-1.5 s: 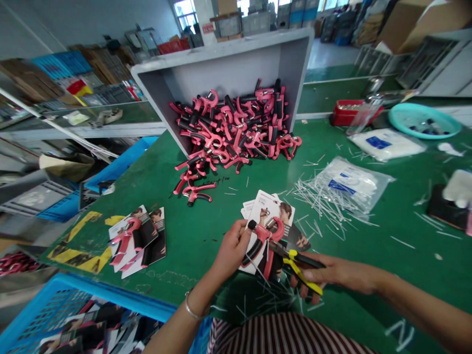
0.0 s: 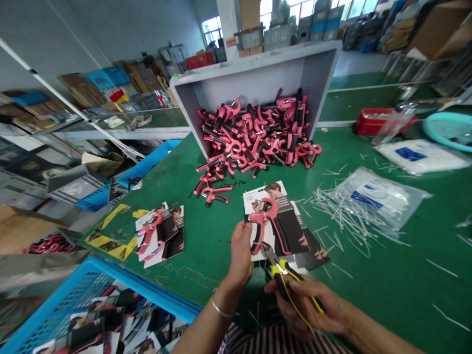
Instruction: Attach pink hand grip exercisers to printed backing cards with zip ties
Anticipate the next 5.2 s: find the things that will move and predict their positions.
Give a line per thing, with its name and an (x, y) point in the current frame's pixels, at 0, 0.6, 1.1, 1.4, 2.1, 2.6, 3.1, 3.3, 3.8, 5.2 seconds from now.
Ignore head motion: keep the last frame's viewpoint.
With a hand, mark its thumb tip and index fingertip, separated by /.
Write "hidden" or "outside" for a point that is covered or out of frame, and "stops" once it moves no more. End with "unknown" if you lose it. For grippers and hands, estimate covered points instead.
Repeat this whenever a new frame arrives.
yellow and black cutting pliers: (284, 275) (346, 283) (365, 286) stops
backing card with pink hand grip attached: (271, 224) (214, 232) (167, 239) stops
printed backing card: (308, 247) (308, 247) (308, 247) (308, 247) (284, 235) (283, 241) (267, 236) (258, 245) (258, 242) (271, 249)
white zip tie: hidden hidden hidden hidden (332, 207) (317, 237) (308, 224) (300, 225) (281, 237) (276, 241)
right hand: (289, 282)/(271, 290) (350, 302)/(340, 278) (349, 213)/(345, 217) (337, 205)/(340, 211) (338, 206)/(330, 203) (315, 221)/(312, 228) (317, 217)/(315, 218) (296, 225)/(293, 221) (281, 238)/(276, 233) (279, 239)/(275, 240)

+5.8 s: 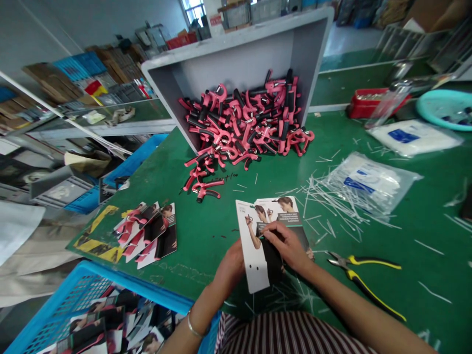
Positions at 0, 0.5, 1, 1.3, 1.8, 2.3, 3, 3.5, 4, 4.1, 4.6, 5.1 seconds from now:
printed backing card: (260, 245) (254, 243) (253, 245) (252, 247) (262, 239) (260, 228) (283, 249) (278, 255) (281, 256) (284, 262) (294, 267) (280, 270)
white zip tie: (264, 236) (256, 238) (255, 242) (256, 244) hidden hidden hidden hidden hidden hidden hidden hidden
white zip tie: hidden hidden hidden hidden hidden (306, 201) (306, 205) (298, 217) (285, 219) (285, 219) (276, 225) (266, 227)
right hand: (267, 233)/(263, 235) (266, 238)/(255, 239) (262, 246)/(252, 243) (260, 244)/(257, 247) (312, 212)/(307, 212) (313, 200)/(310, 202) (307, 204)/(306, 208) (294, 218)/(293, 214) (273, 225)/(273, 227) (276, 223)/(276, 225) (276, 222)/(278, 225) (268, 228)/(271, 229)

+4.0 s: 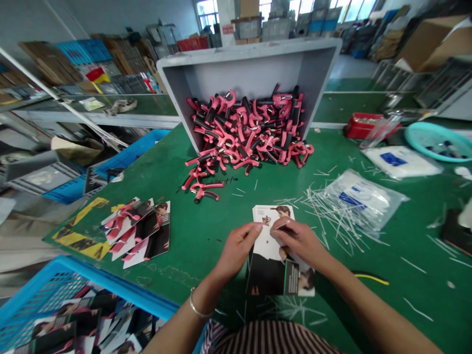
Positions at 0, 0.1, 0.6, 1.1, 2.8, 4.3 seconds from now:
printed backing card: (279, 265) (282, 272) (292, 277) (277, 279) (271, 245) (279, 253)
pink and black hand grip exerciser: (206, 191) (206, 191) (206, 191) (206, 191) (204, 189) (278, 244)
white zip tie: (285, 228) (285, 228) (275, 233) (266, 234) hidden hidden
left hand: (261, 229)/(268, 230) (258, 229)/(266, 234) (272, 253)/(271, 246) unknown
right hand: (273, 233)/(272, 235) (275, 231)/(275, 234) (276, 231)/(277, 234) (268, 236)/(269, 237) (210, 191)/(212, 186) (290, 255)/(287, 247)

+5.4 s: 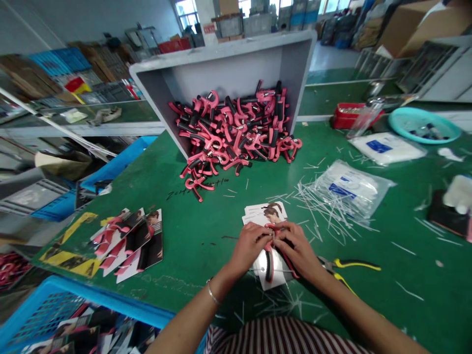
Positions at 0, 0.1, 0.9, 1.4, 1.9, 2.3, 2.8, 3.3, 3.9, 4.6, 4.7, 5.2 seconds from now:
pink and black hand grip exerciser: (274, 250) (275, 250) (275, 251) (275, 251) (275, 251) (275, 252) (274, 253) (274, 255) (271, 249) (267, 251) (265, 244) (266, 249)
left hand: (272, 237)/(277, 236) (272, 237)/(278, 235) (273, 244)/(279, 244) (271, 239)/(277, 237) (271, 240)/(277, 239) (272, 244)/(278, 241) (273, 239)/(275, 242) (273, 243)/(275, 242) (278, 259)/(280, 266) (260, 276)/(259, 269) (258, 275)/(258, 270) (252, 271)/(257, 269)
right hand: (276, 241)/(274, 245) (276, 244)/(274, 248) (275, 245)/(274, 248) (275, 249)/(274, 252) (275, 249)/(274, 252) (275, 249)/(274, 251) (277, 250)/(274, 245) (273, 247)/(273, 252) (276, 241)/(272, 234) (339, 184)/(339, 145) (307, 218)/(296, 193) (278, 268)/(275, 270)

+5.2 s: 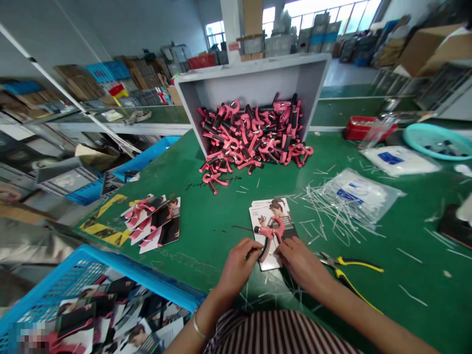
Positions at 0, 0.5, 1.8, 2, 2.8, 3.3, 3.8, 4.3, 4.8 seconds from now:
yellow and black cutting pliers: (344, 268) (344, 268) (344, 268) (344, 268) (344, 268) (341, 267) (297, 269) (283, 281) (282, 263)
printed backing card: (275, 242) (278, 240) (273, 236) (271, 237) (275, 237) (268, 234) (272, 237) (265, 234) (256, 217)
pink and black hand grip exerciser: (272, 236) (273, 235) (273, 235) (271, 235) (272, 232) (267, 233) (270, 241) (264, 230) (254, 215)
left hand: (258, 252)/(263, 251) (268, 253)/(271, 257) (272, 259)/(273, 265) (273, 257)/(273, 267) (256, 244)/(257, 240) (264, 238)/(262, 231) (265, 248)/(262, 238) (258, 231)/(259, 230) (242, 220)/(245, 217)
right hand: (282, 255)/(279, 256) (275, 254)/(275, 256) (276, 258)/(276, 261) (277, 258)/(279, 262) (303, 258)/(302, 244) (340, 278)/(328, 273) (304, 282)/(289, 278) (291, 283)/(285, 276) (284, 270)/(270, 267)

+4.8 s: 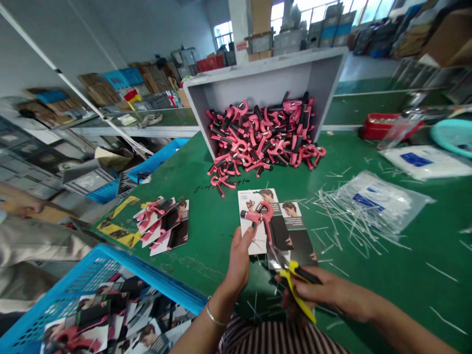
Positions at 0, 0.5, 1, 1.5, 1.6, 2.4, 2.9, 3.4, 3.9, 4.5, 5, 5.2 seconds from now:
yellow and black cutting pliers: (293, 276) (284, 278) (316, 284) (344, 277) stops
printed backing card: (263, 222) (275, 228) (209, 223) (137, 218) stops
pink and black hand grip exerciser: (262, 220) (271, 225) (207, 221) (136, 215) stops
printed backing card: (297, 236) (297, 236) (297, 236) (297, 236) (297, 236) (288, 218) (278, 225) (259, 236) (262, 233) (271, 235) (267, 246) (267, 246)
white zip tie: hidden hidden hidden hidden hidden (302, 231) (300, 226) (287, 225) (281, 236) (276, 235) (270, 240) (267, 242)
left hand: (250, 227)/(253, 223) (258, 232)/(262, 230) unknown
right hand: (295, 285)/(280, 280) (285, 281)/(269, 289) (315, 296)/(306, 281) (336, 227)/(338, 229) (331, 221)/(335, 225) (296, 244)/(297, 250) (292, 227)/(292, 230) (276, 228)/(273, 228) (268, 236)/(265, 238) (275, 234)/(270, 234) (270, 240)/(266, 241) (271, 241)/(265, 242)

